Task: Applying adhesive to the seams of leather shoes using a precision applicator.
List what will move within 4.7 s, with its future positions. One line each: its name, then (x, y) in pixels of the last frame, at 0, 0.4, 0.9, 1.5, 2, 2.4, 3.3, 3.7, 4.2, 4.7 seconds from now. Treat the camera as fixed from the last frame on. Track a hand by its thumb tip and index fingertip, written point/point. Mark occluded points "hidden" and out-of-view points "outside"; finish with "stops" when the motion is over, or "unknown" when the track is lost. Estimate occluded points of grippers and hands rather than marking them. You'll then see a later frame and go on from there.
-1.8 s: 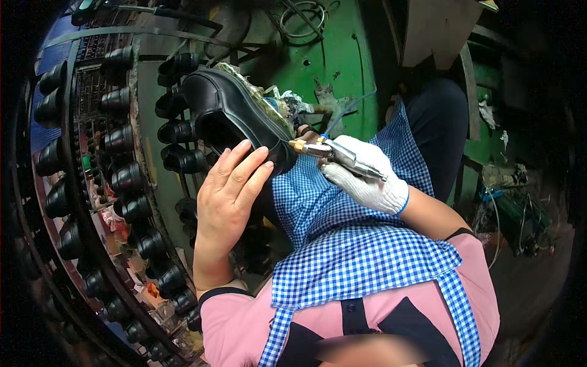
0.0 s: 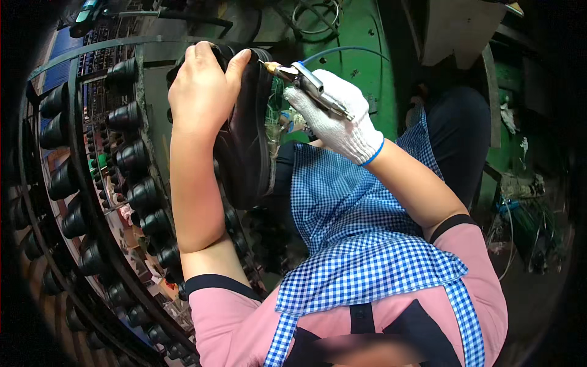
metal adhesive applicator gun: (309, 84) (294, 127) (310, 162) (340, 181) (371, 187) (363, 145) (306, 137) (308, 163) (314, 190) (345, 168)
black leather shoe: (244, 128) (239, 132) (239, 129) (244, 137) (249, 134) (276, 118) (235, 139) (239, 137) stops
tape-wrapped rotating shoe stand: (273, 124) (271, 127) (280, 103) (256, 97) (252, 104) (258, 103) (269, 100) stops
left hand: (246, 54)/(207, 57) (230, 55)/(193, 59) (216, 184)/(201, 166) (263, 206)/(249, 182) (279, 180)/(292, 147) (286, 125)/(279, 84) (232, 62)/(206, 70) (225, 61)/(200, 72) (223, 59)/(196, 68) (199, 75)/(184, 76)
right hand: (288, 98)/(296, 92) (278, 141)/(279, 120) (295, 174)/(305, 165) (325, 195)/(335, 186) (353, 199)/(359, 186) (341, 156)/(346, 141) (288, 148)/(288, 128) (293, 171)/(299, 163) (303, 200)/(309, 191) (325, 180)/(327, 164)

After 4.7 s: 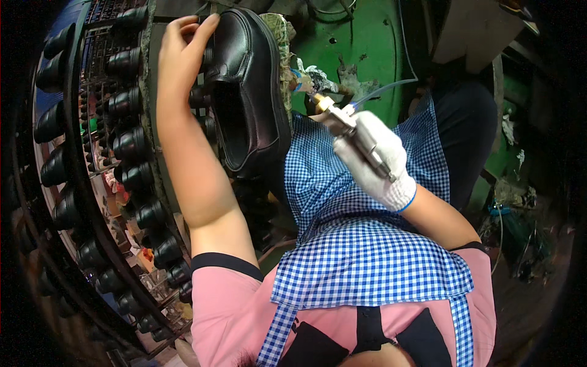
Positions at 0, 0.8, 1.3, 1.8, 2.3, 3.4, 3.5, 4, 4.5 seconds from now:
metal adhesive applicator gun: (356, 136) (346, 89) (358, 76) (343, 80) (375, 112) (392, 137) (394, 129) (367, 53) (333, 81)
black leather shoe: (246, 94) (199, 200) (185, 158) (185, 158) hidden hidden hidden hidden hidden
black leather shoe: hidden (176, 203) (190, 179) (207, 205) (236, 96) (272, 89) (284, 84) (279, 68) (257, 78)
left hand: (214, 21)/(196, 24) (243, 227)/(222, 222) (208, 161)/(190, 169) (230, 215)/(214, 211) (282, 166)/(266, 148) (299, 129)/(318, 97) (308, 114)/(323, 77) (294, 9)/outside (204, 37)/(189, 23)
right hand: (332, 146)/(337, 129) (320, 103)/(333, 68) (340, 89)/(338, 53) (326, 98)/(331, 57) (362, 122)/(356, 104) (365, 149)/(374, 138) (367, 139)/(375, 129) (344, 63)/(353, 61) (311, 93)/(315, 79)

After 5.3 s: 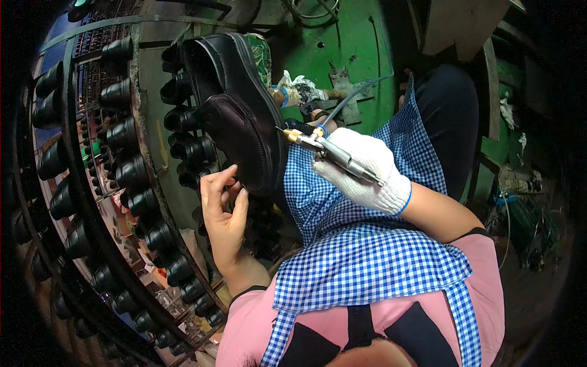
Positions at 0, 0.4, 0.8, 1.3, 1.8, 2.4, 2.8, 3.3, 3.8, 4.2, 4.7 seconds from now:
metal adhesive applicator gun: (334, 154) (354, 164) (373, 171) (377, 118) (314, 67) (290, 119) (291, 144) (302, 176) (343, 121) (340, 96) (347, 88)
black leather shoe: (238, 112) (240, 115) (242, 110) (269, 90) (237, 94) (224, 111) (226, 113) (227, 112) (223, 109) (235, 152) (208, 223)
tape-wrapped rotating shoe stand: (259, 64) (244, 62) (237, 64) (258, 81) (276, 97) (269, 82) (266, 83) (267, 85) (270, 81) stops
left hand: (243, 192)/(231, 166) (262, 184)/(255, 151) (270, 167)/(276, 126) (287, 100)/(290, 47) (253, 38)/(225, 26) (226, 34)/(200, 43) (220, 33)/(196, 42) (219, 35)/(194, 42) (179, 90)/(174, 85) (260, 218)/(243, 213) (225, 219)/(219, 222)
right hand: (316, 166)/(323, 155) (334, 181)/(339, 162) (351, 183)/(360, 167) (351, 131)/(359, 118) (290, 82)/(294, 68) (278, 130)/(280, 116) (272, 152)/(283, 139) (289, 184)/(294, 173) (319, 140)/(321, 120) (322, 105)/(322, 77) (320, 96)/(327, 63)

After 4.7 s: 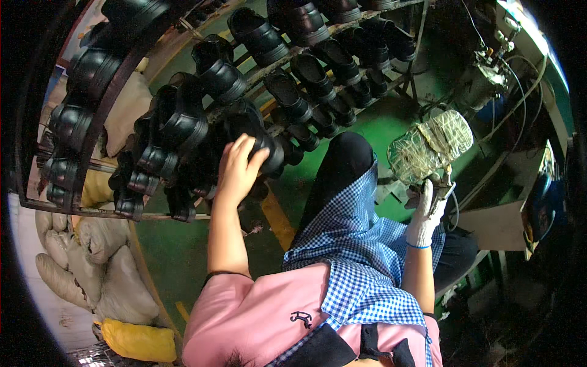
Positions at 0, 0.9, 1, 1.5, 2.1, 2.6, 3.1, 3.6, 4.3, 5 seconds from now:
metal adhesive applicator gun: (440, 195) (433, 189) (430, 188) (437, 223) (431, 233) (442, 237) (466, 180) (437, 186) (417, 227) (439, 251)
black leather shoe: (252, 136) (271, 108) hidden hidden hidden hidden hidden hidden hidden hidden
black leather shoe: hidden (277, 184) (328, 157) (436, 144) (439, 150) (455, 158) (439, 142) (423, 132) (400, 128) (444, 156)
tape-wrapped rotating shoe stand: (429, 147) (429, 147) (429, 147) (429, 147) (428, 161) (440, 156) (396, 151) (414, 134) (408, 135) (431, 142)
left hand: (266, 152)/(254, 146) (273, 224)/(255, 189) (310, 238)/(289, 209) (387, 196)/(410, 187) (396, 191)/(422, 199) (434, 182)/(464, 187) (471, 130)/(476, 109) (456, 80)/(434, 56) (354, 177)/(369, 140) (418, 192)/(456, 188)
right hand: (429, 181)/(445, 171) (414, 181)/(442, 165) (413, 182)/(440, 165) (429, 221)/(433, 207) (422, 230)/(424, 223) (431, 230)/(437, 227) (459, 174)/(460, 175) (425, 181)/(436, 174) (407, 225)/(412, 225) (430, 244)/(437, 242)

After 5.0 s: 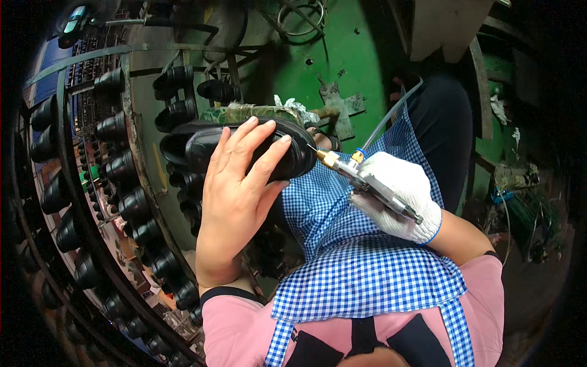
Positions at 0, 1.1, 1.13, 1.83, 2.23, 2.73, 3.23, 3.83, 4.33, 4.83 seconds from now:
metal adhesive applicator gun: (371, 183) (299, 137) (299, 138) (304, 188) (311, 214) (331, 144) (356, 134) (354, 130) (365, 146) (355, 125)
black leather shoe: (237, 147) (230, 147) (230, 148) (229, 146) (229, 143) (233, 140) (253, 127) (256, 126) (255, 124) (241, 123)
tape-wrapped rotating shoe stand: (252, 114) (259, 96) (259, 96) (251, 84) (252, 84) (258, 80) hidden hidden hidden hidden
left hand: (275, 183)/(284, 138) (225, 69)/(192, 75) (225, 69)/(191, 75) (217, 67)/(184, 74) (216, 66)/(183, 73) (227, 70)/(192, 67) (277, 139)/(253, 91) (276, 140)/(255, 93) (275, 138)/(250, 90) (237, 174)/(232, 164)
right hand: (347, 196)/(356, 181) (283, 148)/(290, 137) (284, 149)/(290, 138) (291, 194)/(294, 183) (297, 224)/(304, 209) (315, 156)/(317, 139) (335, 143)/(336, 135) (333, 143)/(326, 125) (340, 157)/(335, 144) (340, 138)/(333, 114)

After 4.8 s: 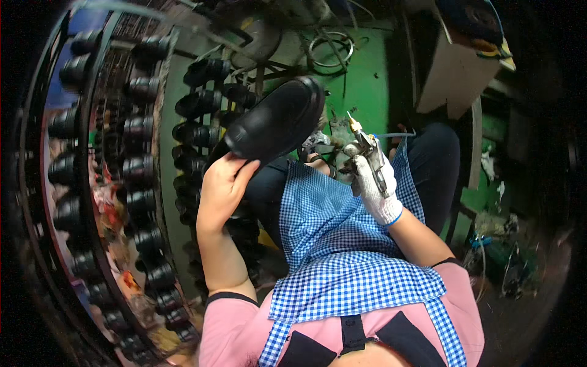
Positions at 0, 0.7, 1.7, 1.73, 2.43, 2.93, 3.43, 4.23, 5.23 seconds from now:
metal adhesive applicator gun: (368, 151) (361, 130) (358, 123) (357, 124) (344, 147) (361, 170) (345, 178) (361, 187) (347, 112)
black leather shoe: (271, 124) (215, 258) (191, 236) (191, 236) hidden hidden hidden hidden hidden
black leather shoe: hidden hidden (209, 269) (213, 271) (265, 121) (269, 125) (273, 127) (281, 131) (277, 126)
left hand: (257, 166)/(254, 156) (215, 259)/(223, 266) (209, 269)/(200, 271) (213, 271)/(202, 270) (286, 185)/(276, 171) (272, 190)/(290, 168) (267, 186)/(285, 170) (285, 174)/(309, 146) (300, 77)/(269, 58)
right hand: (354, 159)/(351, 138) (340, 138)/(345, 119) (335, 132)/(340, 108) (335, 132)/(341, 105) (333, 151)/(336, 132) (345, 175)/(336, 167) (329, 190)/(331, 183) (343, 197)/(350, 188) (329, 120)/(333, 122)

